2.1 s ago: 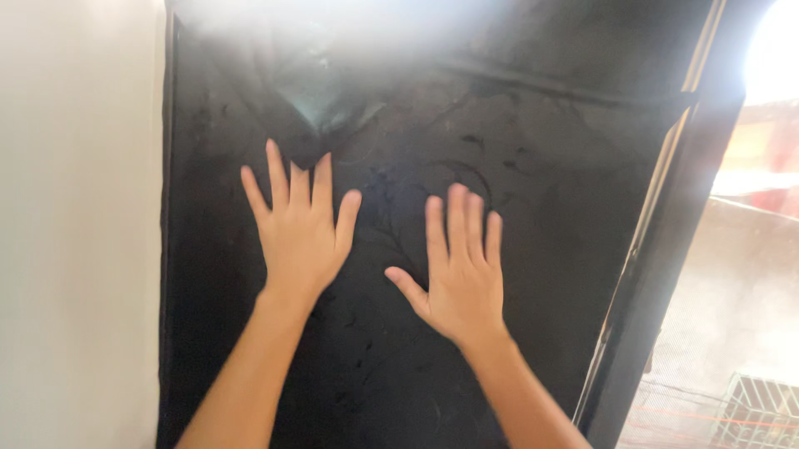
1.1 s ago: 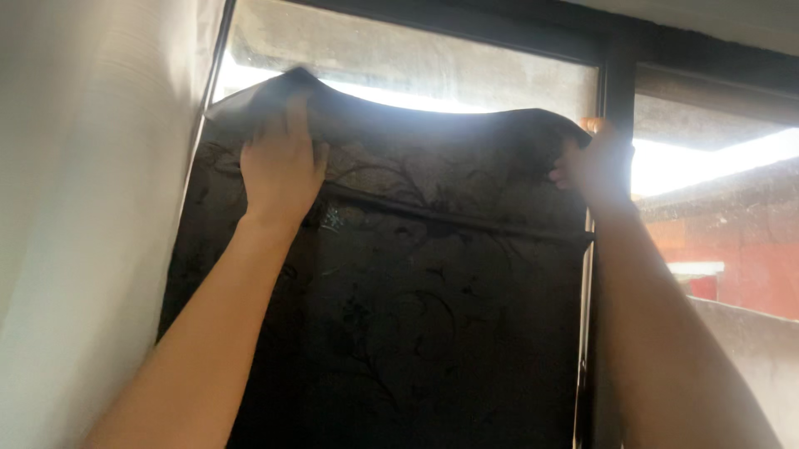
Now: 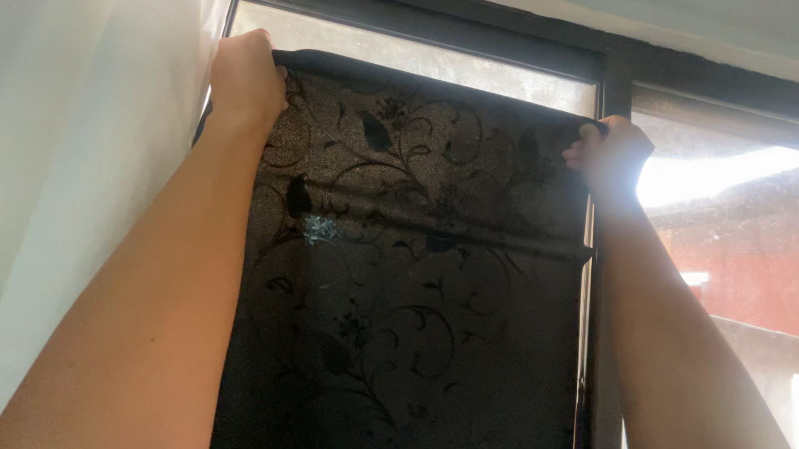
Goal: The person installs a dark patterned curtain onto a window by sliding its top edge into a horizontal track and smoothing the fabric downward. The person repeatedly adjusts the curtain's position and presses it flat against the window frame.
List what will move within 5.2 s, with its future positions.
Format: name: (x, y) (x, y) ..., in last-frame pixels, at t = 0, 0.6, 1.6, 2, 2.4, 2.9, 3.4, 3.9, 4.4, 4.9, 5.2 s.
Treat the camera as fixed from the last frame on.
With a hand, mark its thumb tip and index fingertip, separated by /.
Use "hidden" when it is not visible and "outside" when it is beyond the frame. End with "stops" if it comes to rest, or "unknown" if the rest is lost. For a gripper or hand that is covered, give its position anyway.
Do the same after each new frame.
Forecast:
left hand: (276, 65)/(266, 58) (276, 72)/(264, 57) (269, 56)/(261, 50) (281, 65)/(257, 39) (293, 228)/(248, 188) (280, 183)/(224, 140) (293, 140)/(237, 96) (292, 98)/(242, 62) (304, 105)/(281, 68) (297, 101)/(282, 65) (291, 96)/(279, 61)
right hand: (587, 124)/(589, 128) (588, 112)/(582, 121) (561, 130)/(591, 97) (413, 184)/(421, 150) (349, 235)/(363, 178) (355, 225)/(369, 170) (360, 215)/(378, 161) (384, 175)/(399, 125) (576, 130)/(582, 100) (593, 129)/(596, 119) (591, 130)/(590, 126)

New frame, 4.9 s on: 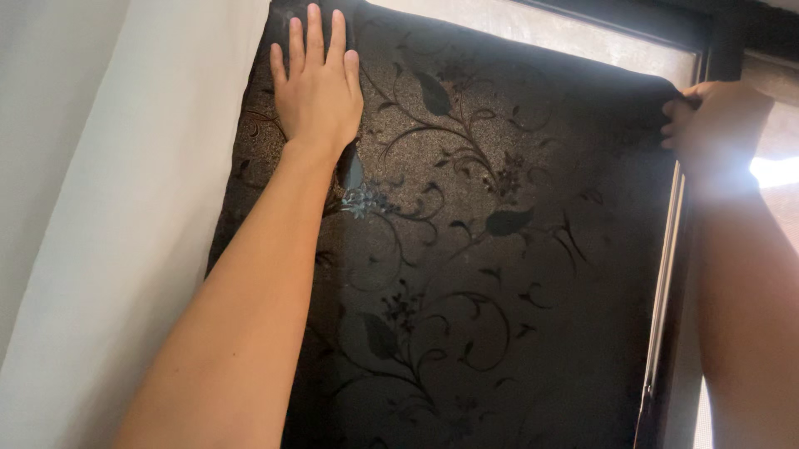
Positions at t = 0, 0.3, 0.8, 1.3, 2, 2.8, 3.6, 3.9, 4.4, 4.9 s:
left hand: (351, 57)/(336, 15) (344, 52)/(333, 11) (350, 47)/(323, 8) (352, 36)/(338, 7) (364, 101)/(354, 55) (340, 30)/outside (381, 45)/outside (389, 46)/outside (384, 39)/outside (353, 51)/(326, 6)
right hand: (678, 107)/(682, 95) (671, 108)/(668, 105) (672, 100)/(662, 116) (690, 96)/(676, 112) (396, 156)/(389, 123) (364, 79)/(385, 16) (539, 64)/(570, 53) (560, 65)/(578, 68) (562, 62)/(582, 61) (570, 61)/(582, 69)

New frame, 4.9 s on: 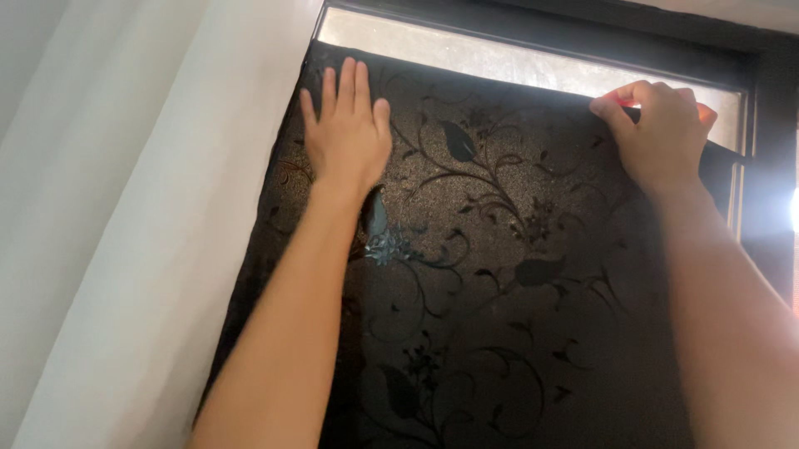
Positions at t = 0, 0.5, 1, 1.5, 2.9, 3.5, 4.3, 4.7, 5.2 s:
left hand: (380, 102)/(356, 63) (378, 103)/(351, 64) (383, 107)/(343, 71) (399, 115)/(358, 76) (389, 88)/(373, 53) (342, 149)/(321, 110) (307, 171)/(298, 121) stops
right hand: (599, 105)/(613, 112) (600, 107)/(611, 114) (601, 107)/(610, 114) (601, 104)/(608, 111) (421, 209)/(409, 159) (426, 134)/(426, 91) (335, 113)/(321, 82) (325, 116)/(304, 86) (319, 93)/(309, 48)

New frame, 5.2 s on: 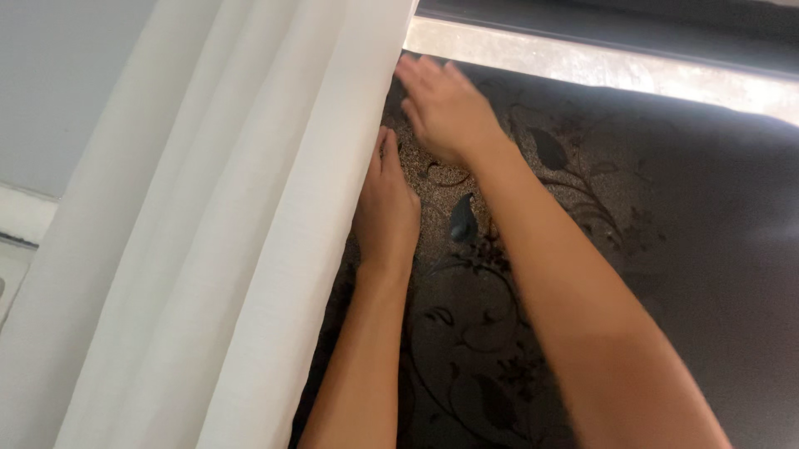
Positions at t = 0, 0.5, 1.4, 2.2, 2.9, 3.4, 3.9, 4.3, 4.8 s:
left hand: (395, 180)/(388, 132) (419, 162)/(400, 127) (518, 134)/(507, 85) (538, 135)/(524, 87) (560, 155)/(558, 106) (577, 135)/(564, 86) (558, 157)/(553, 110) (554, 156)/(562, 122) (564, 177)/(583, 138)
right hand: (405, 104)/(397, 61) (455, 200)/(443, 153) (627, 115)/(657, 88) (641, 102)/(655, 92) (712, 115)/(725, 111) (712, 111)/(720, 109) (719, 110)/(726, 111) (720, 106)/(729, 102) (715, 107)/(726, 102)

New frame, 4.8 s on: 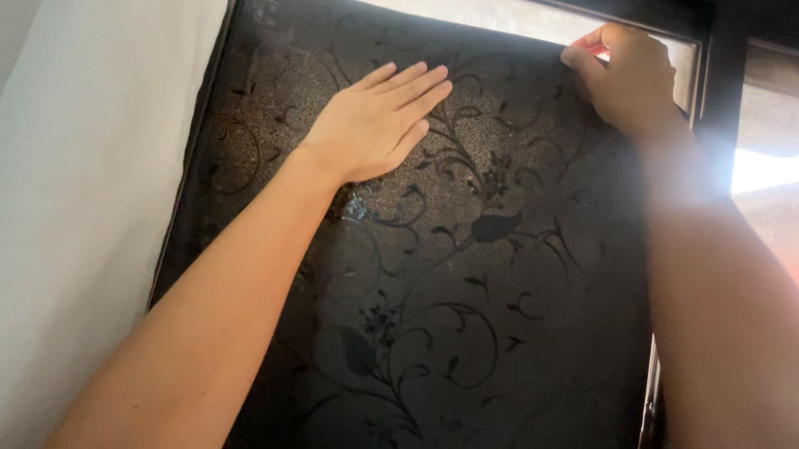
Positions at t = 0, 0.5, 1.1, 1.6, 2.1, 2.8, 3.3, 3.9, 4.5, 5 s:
black floral-patterned sheet: (419, 312) (419, 313) (423, 312) (399, 307) (384, 300) (397, 312) (408, 307) (400, 302) (386, 298) (397, 309)
left hand: (425, 123)/(444, 82) (494, 94)/(488, 37) (443, 70)/(421, 13) (541, 113)/(533, 52) (616, 137)/(607, 77) (668, 134)/(668, 80) (593, 97)/(613, 67) (581, 129)/(582, 73) (555, 94)/(560, 51) (467, 74)/(449, 66)
right hand: (570, 57)/(582, 53) (569, 58)/(578, 51) (576, 63)/(584, 51) (656, 96)/(674, 85) (677, 86)/(683, 83) (727, 71)/(734, 44) (561, 157)/(617, 108) (599, 117)/(669, 85) (561, 102)/(612, 62) (539, 99)/(590, 49)

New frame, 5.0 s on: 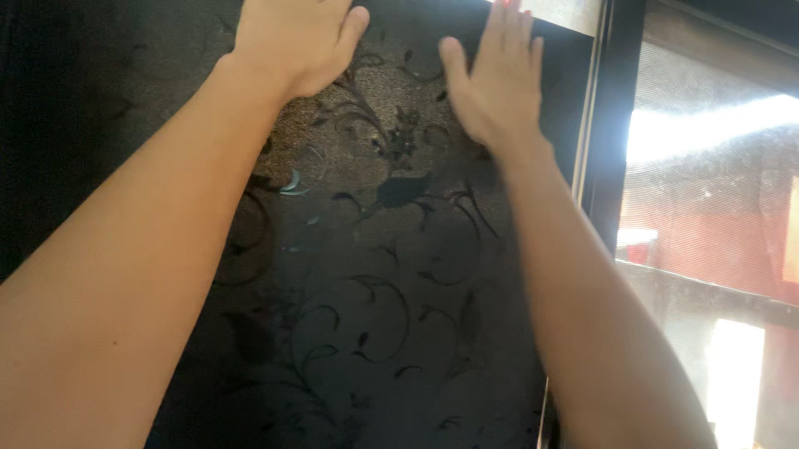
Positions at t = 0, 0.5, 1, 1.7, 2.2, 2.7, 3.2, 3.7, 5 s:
black floral-patterned sheet: (306, 287) (321, 292) (333, 292) (332, 284) (335, 282) (333, 280) (332, 285) (331, 290) (334, 296)
left hand: (361, 14)/(343, 6) (283, 0)/outside outside outside outside outside outside outside (18, 2)/outside
right hand: (443, 47)/outside (425, 42)/outside (404, 34)/outside (249, 97)/(253, 12) (196, 102)/(196, 18) (88, 19)/outside (204, 87)/(217, 4) (238, 83)/outside (484, 66)/(537, 12)

